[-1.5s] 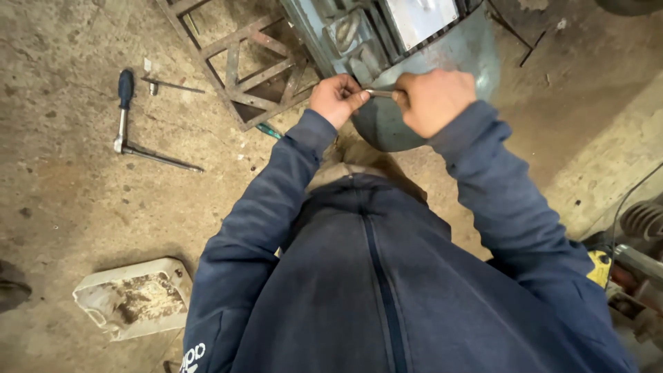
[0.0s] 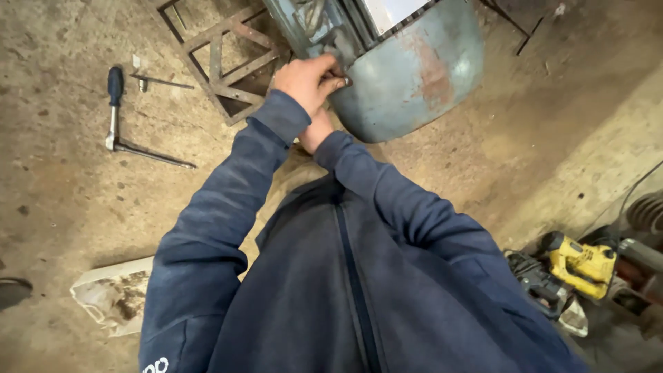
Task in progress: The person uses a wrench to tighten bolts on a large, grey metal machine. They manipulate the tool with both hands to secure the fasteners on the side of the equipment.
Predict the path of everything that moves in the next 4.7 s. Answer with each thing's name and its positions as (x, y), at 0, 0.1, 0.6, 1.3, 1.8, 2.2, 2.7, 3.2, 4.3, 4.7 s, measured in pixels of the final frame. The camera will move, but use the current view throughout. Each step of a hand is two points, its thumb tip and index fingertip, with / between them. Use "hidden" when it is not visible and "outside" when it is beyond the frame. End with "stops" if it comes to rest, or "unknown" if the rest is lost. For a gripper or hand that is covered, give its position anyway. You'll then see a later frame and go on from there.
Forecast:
silver wrench: (327, 99) (325, 100) (378, 96) (366, 114) (353, 116) (335, 113) (348, 123) (388, 95) (385, 117) (359, 116)
left hand: (344, 83)/(331, 74) (335, 88)/(328, 76) (356, 85)/(349, 87) (352, 96)/(345, 95) (347, 98)/(343, 95) (346, 99)/(339, 93) (344, 113)/(343, 103) (361, 93)/(361, 94) (367, 94)/(361, 101) (366, 95)/(353, 92)
right hand: (290, 120)/(286, 113) (295, 133)/(294, 121) (393, 113)/(386, 93) (372, 146)/(376, 114) (336, 164)/(362, 114) (299, 151)/(347, 110) (347, 165)/(357, 124) (396, 98)/(410, 99) (392, 139)/(397, 113) (345, 134)/(341, 132)

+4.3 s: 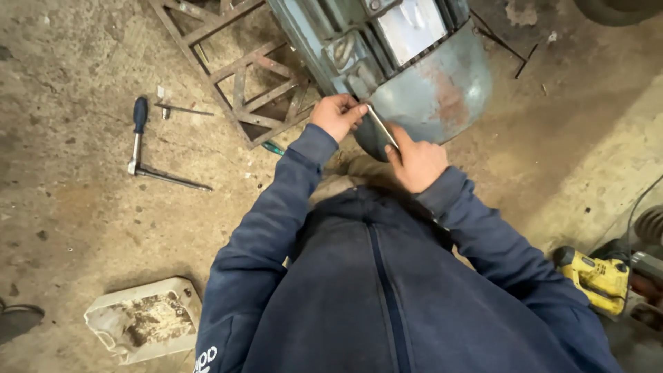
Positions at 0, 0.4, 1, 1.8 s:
silver wrench: (382, 126) (358, 128) (357, 134) (370, 133)
left hand: (365, 107)/(359, 114) (364, 107)/(352, 105) (341, 117)/(338, 122) (367, 111)/(357, 110)
right hand: (390, 146)/(393, 121) (345, 145)/(341, 143) (360, 156)/(365, 153) (365, 152)/(358, 160)

